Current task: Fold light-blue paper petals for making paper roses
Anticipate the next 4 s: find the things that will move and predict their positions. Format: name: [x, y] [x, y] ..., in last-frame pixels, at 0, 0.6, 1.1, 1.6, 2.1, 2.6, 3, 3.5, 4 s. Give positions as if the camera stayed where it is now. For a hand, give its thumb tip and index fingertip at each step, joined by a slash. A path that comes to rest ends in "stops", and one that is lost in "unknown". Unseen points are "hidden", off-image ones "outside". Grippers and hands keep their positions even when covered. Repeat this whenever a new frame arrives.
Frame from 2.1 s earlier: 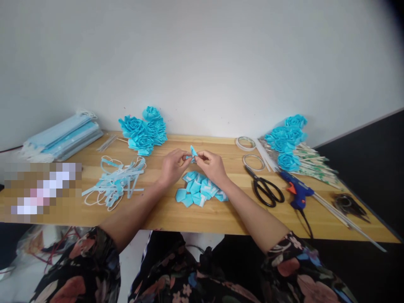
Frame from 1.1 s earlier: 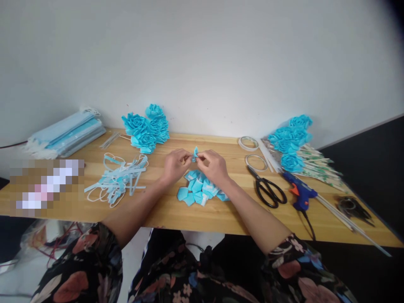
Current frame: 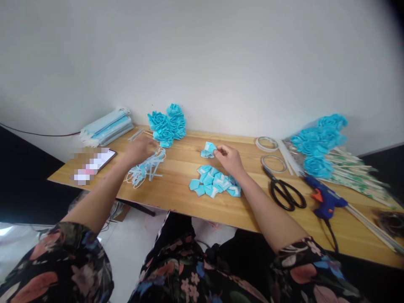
left hand: [154, 150]/[156, 147] [206, 150]/[203, 152] [207, 146]/[202, 153] [207, 150]/[206, 152] [207, 152]/[208, 151] [206, 152]/[207, 154] [207, 152]/[209, 153] [208, 151]/[206, 153] [207, 150]/[206, 157]

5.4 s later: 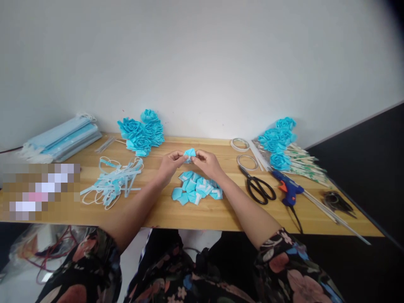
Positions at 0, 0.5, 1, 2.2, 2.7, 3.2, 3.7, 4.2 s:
light-blue folded petal: [190, 153] [188, 153] [191, 154] [190, 154] [187, 150] [184, 149] [175, 148] [186, 150]
left hand: [188, 157]/[184, 161] [187, 156]/[183, 160] [186, 157]/[183, 161] [189, 158]/[188, 160] [183, 154]/[180, 160] [175, 145]/[178, 146] [176, 148]/[175, 156] [182, 153]/[180, 158]
right hand: [192, 159]/[194, 162] [195, 156]/[192, 162] [193, 158]/[193, 162] [192, 159]/[191, 161] [196, 156]/[193, 157] [144, 150]/[144, 157] [162, 133]/[154, 125] [189, 151]/[190, 154]

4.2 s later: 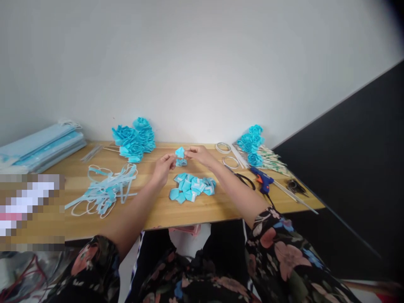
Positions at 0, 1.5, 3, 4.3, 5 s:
light-blue folded petal: [180, 152] [188, 160] stops
left hand: [177, 155]/[175, 160] [177, 166]/[179, 167] [177, 163]/[179, 161] [183, 160]/[184, 163] [186, 159]/[185, 160]
right hand: [183, 153]/[184, 156] [192, 159]/[191, 158] [192, 161]/[190, 157] [193, 163]/[186, 164] [200, 155]/[195, 154]

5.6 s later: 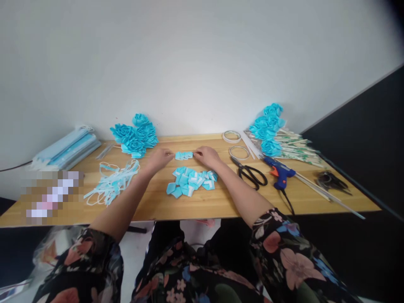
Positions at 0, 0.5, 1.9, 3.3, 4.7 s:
left hand: [173, 154]/[172, 159] [171, 155]/[169, 162] [184, 144]/[183, 156] [182, 151]/[178, 157] [183, 153]/[183, 152]
right hand: [195, 153]/[194, 156] [192, 157]/[188, 155] [193, 150]/[187, 151] [191, 143]/[188, 150] [187, 154]/[185, 155]

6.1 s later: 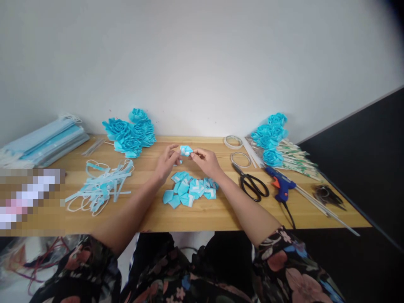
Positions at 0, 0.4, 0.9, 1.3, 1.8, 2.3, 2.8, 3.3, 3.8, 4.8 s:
left hand: [181, 150]/[180, 147] [186, 156]/[182, 160] [184, 155]/[180, 162] [188, 157]/[184, 161] [187, 157]/[183, 160] [182, 154]/[181, 156] [185, 157]/[186, 156] stops

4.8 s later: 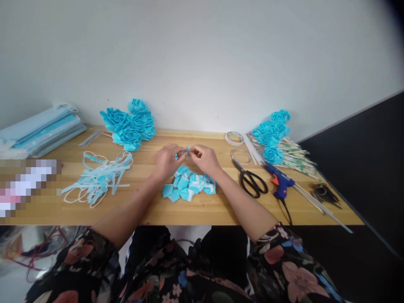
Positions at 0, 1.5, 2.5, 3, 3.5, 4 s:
light-blue folded petal: [188, 151] [188, 145] stops
left hand: [185, 152]/[187, 151] [102, 159]/[99, 162] [189, 147]/[183, 150] [184, 147]/[180, 152] [186, 149]/[185, 149] [184, 150]/[185, 148]

